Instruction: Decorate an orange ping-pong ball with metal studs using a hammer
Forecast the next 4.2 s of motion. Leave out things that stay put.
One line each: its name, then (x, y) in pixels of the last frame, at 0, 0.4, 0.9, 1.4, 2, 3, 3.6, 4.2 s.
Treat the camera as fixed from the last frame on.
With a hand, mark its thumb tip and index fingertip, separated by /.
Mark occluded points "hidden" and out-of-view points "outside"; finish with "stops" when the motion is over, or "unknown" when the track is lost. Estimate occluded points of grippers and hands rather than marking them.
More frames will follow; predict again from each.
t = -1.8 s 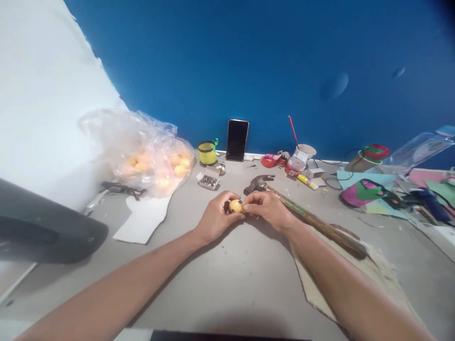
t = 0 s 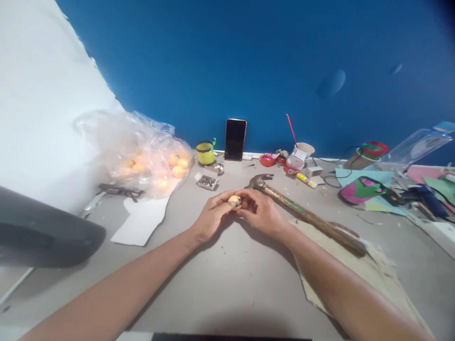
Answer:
orange ping-pong ball with metal studs: (235, 202) (233, 206) (233, 210) (232, 211) (231, 213) (235, 218) (237, 204) (241, 202)
left hand: (242, 204)/(248, 194) (239, 207)/(240, 190) (234, 215)/(239, 186) (233, 214)/(238, 186) (235, 215)/(241, 187) (237, 222)/(245, 192) (243, 207)/(244, 194) (240, 200)/(243, 195)
right hand: (239, 211)/(235, 199) (237, 212)/(233, 204) (234, 218)/(229, 208) (234, 215)/(228, 209) (239, 210)/(229, 210) (244, 206)/(241, 213) (245, 211)/(234, 200) (240, 210)/(233, 195)

